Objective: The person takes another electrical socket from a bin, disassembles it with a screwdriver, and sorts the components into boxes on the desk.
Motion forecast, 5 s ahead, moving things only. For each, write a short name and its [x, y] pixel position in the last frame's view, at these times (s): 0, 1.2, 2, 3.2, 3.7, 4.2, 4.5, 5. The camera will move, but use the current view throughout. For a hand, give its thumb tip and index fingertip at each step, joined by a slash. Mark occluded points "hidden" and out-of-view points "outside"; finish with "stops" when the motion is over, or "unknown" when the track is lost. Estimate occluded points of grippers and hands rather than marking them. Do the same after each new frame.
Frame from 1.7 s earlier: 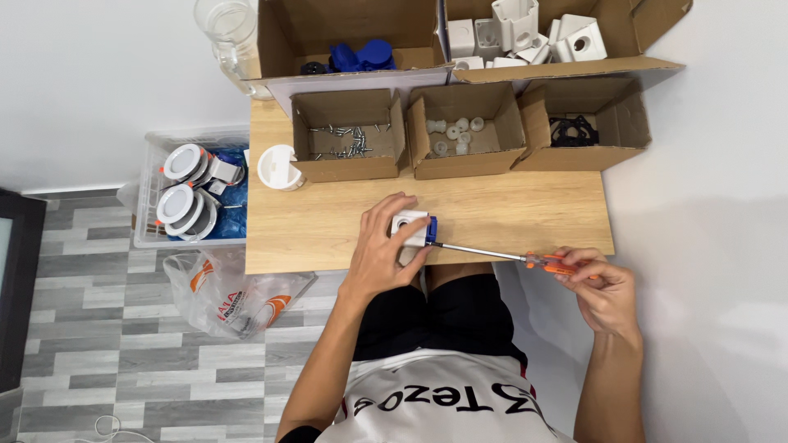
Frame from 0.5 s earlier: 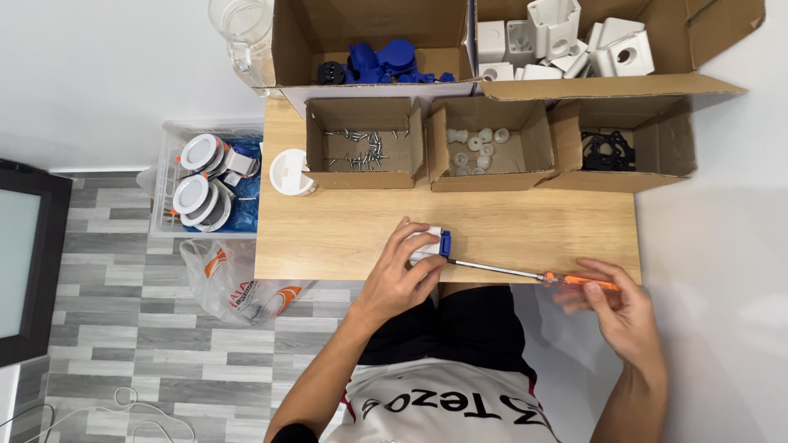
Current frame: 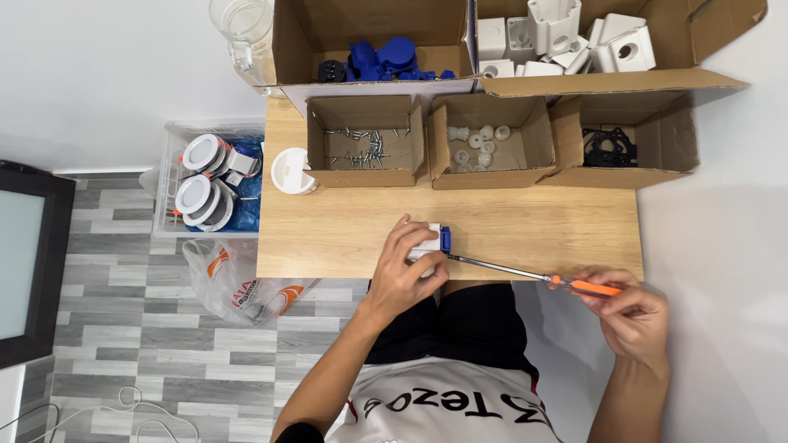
orange-handled screwdriver: [536, 276] [580, 240] [558, 255] [552, 266] [550, 267] [546, 263] [549, 271] [545, 264]
left hand: [440, 256]/[442, 257] [376, 149]/[369, 127] [453, 261]/[452, 229] [463, 259]/[459, 236] stops
right hand: [589, 303]/[603, 314] [632, 274]/[642, 265] [635, 264]/[624, 257] [621, 270]/[612, 266] [612, 268]/[606, 275] [602, 280]/[606, 254] [602, 262]/[591, 259] [603, 282]/[599, 247]

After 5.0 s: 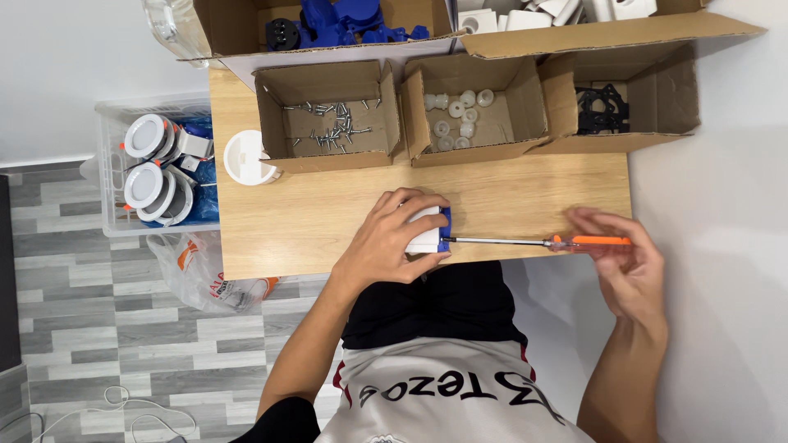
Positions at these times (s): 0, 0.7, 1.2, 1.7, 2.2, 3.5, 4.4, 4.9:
white and blue electrical socket: [428, 230] [425, 230] [426, 230] [426, 231] [428, 231] [420, 250] [400, 230] [403, 227]
orange-handled screwdriver: [539, 242] [542, 246] [542, 245] [538, 251] [538, 247] [524, 265] [514, 264] [515, 256]
left hand: [450, 250]/[446, 225] [447, 249]/[441, 225] [447, 250]/[441, 225] [449, 250]/[444, 223] [449, 249]/[454, 223] [435, 270]/[448, 237] [408, 237]/[409, 233] [421, 236]/[416, 233]
right hand: [602, 260]/[595, 221] [591, 267]/[611, 251] [594, 255]/[596, 245] [594, 242]/[575, 249] [581, 279]/[598, 251] [578, 294]/[575, 250] [562, 296]/[558, 271] [563, 289]/[557, 265]

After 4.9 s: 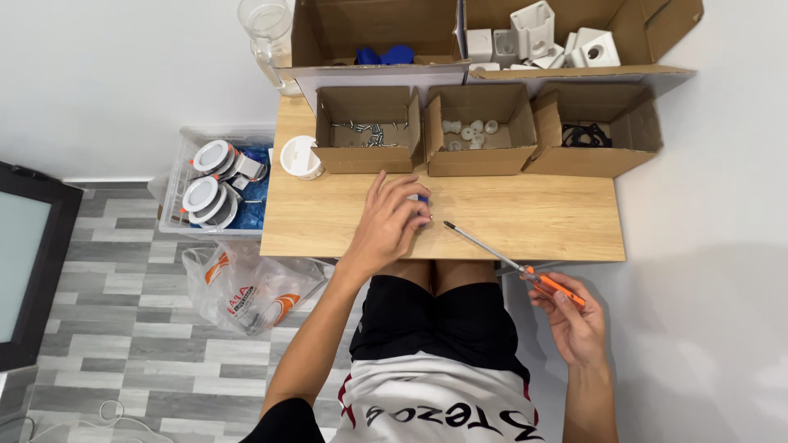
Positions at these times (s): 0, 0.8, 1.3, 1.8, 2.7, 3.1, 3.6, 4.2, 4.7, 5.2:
orange-handled screwdriver: [515, 265] [531, 253] [535, 238] [529, 249] [521, 251] [520, 243] [522, 246] [521, 244] [522, 246] [519, 250]
left hand: [430, 218]/[426, 214] [431, 216]/[418, 182] [431, 219]/[427, 188] [437, 222]/[433, 207] [430, 220]/[436, 213] stops
right hand: [558, 296]/[553, 275] [583, 281]/[576, 260] [596, 256]/[588, 249] [590, 261]/[580, 255] [567, 257]/[558, 258] [556, 266]/[563, 261] [562, 257]/[561, 246] [556, 267]/[568, 233] [557, 261]/[560, 245] [564, 248]/[545, 248]

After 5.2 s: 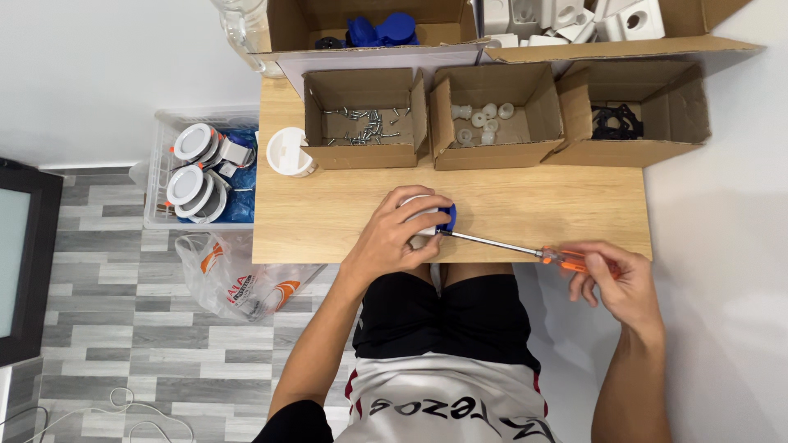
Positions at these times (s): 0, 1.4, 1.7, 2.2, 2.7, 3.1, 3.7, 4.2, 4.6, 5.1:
orange-handled screwdriver: [534, 252] [540, 244] [537, 248] [540, 248] [543, 247] [544, 249] [568, 247] [580, 236] [568, 244] [557, 253]
left hand: [440, 230]/[448, 219] [432, 231]/[443, 224] [431, 230]/[441, 227] [435, 231]/[443, 230] [438, 229]/[445, 228] [446, 237]/[442, 237] [409, 133]/[401, 128] [446, 248]/[446, 194] [448, 244]/[449, 210] [457, 251]/[450, 220]
right hand: [587, 253]/[564, 250] [584, 267]/[602, 265] [593, 242]/[570, 254] [578, 271]/[593, 254] [585, 265]/[592, 256] [593, 276]/[603, 278] [615, 278]/[634, 275] [640, 259]/[646, 251] [632, 262]/[635, 254] [616, 266]/[621, 258]

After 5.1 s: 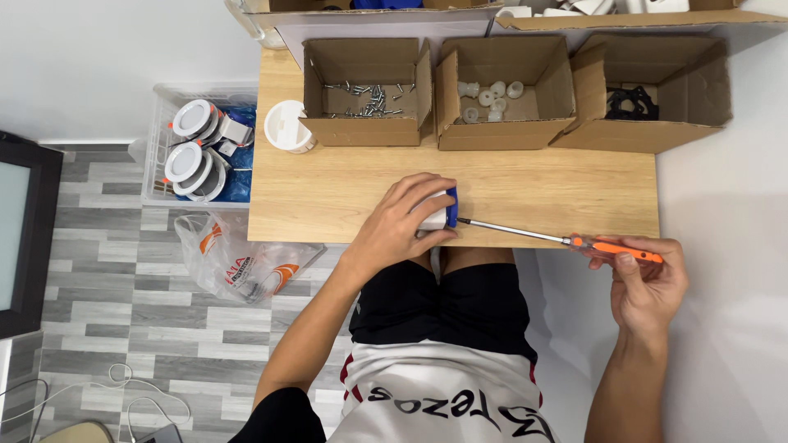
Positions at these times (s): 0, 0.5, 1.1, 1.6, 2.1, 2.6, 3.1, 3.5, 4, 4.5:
orange-handled screwdriver: [561, 240] [557, 238] [549, 242] [547, 241] [546, 242] [547, 240] [545, 245] [547, 242] [546, 242] [542, 248]
left hand: [459, 234]/[452, 201] [456, 229]/[457, 205] [452, 228]/[458, 206] [449, 226]/[459, 207] [448, 226]/[458, 209] [450, 225]/[458, 209] [449, 226]/[458, 209] [445, 227]/[457, 209] stops
right hand: [623, 255]/[628, 247] [613, 251]/[618, 242] [609, 244]/[597, 248] [594, 257]/[600, 248] [583, 268]/[598, 222] [586, 257]/[591, 246] [595, 238]/[578, 257] [586, 266]/[602, 267] [588, 251]/[588, 244] [596, 239]/[571, 253]

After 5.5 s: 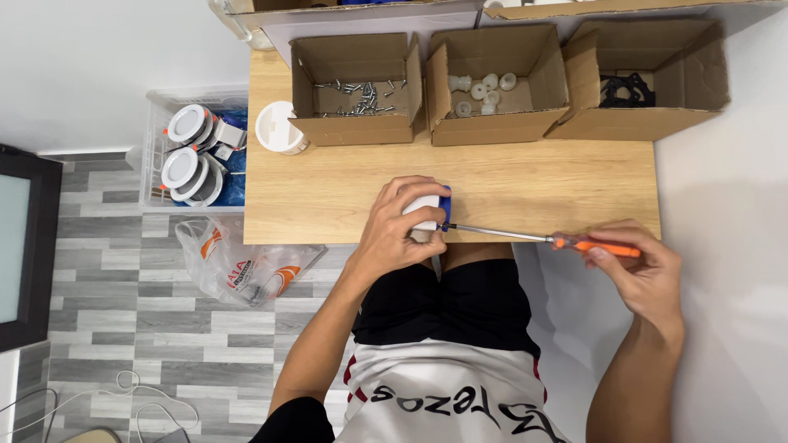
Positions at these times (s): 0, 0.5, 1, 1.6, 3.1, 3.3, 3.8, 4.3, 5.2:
white and blue electrical socket: [427, 210] [428, 212] [428, 212] [428, 212] [428, 213] [430, 212] [424, 203] [423, 202] [423, 194]
orange-handled screwdriver: [544, 239] [543, 238] [547, 238] [551, 237] [569, 214] [559, 199] [525, 184] [521, 178] [521, 178]
small metal screw: [443, 226] [443, 227] [445, 226] [444, 225] hidden hidden hidden [440, 213] [450, 176]
left hand: [435, 229]/[442, 222] [438, 229]/[442, 223] [438, 228]/[441, 224] [439, 227]/[440, 223] [442, 226]/[442, 229] [447, 226]/[448, 228] [442, 222]/[445, 219] [443, 221]/[442, 205] [439, 217]/[438, 197]
right hand: [592, 251]/[594, 236] [607, 227]/[585, 232] [593, 260]/[613, 260] [592, 255]/[605, 249] [621, 245]/[637, 264] [598, 227]/[612, 240] [552, 210]/[562, 198] [447, 219]/[443, 213] [449, 178]/[447, 177]

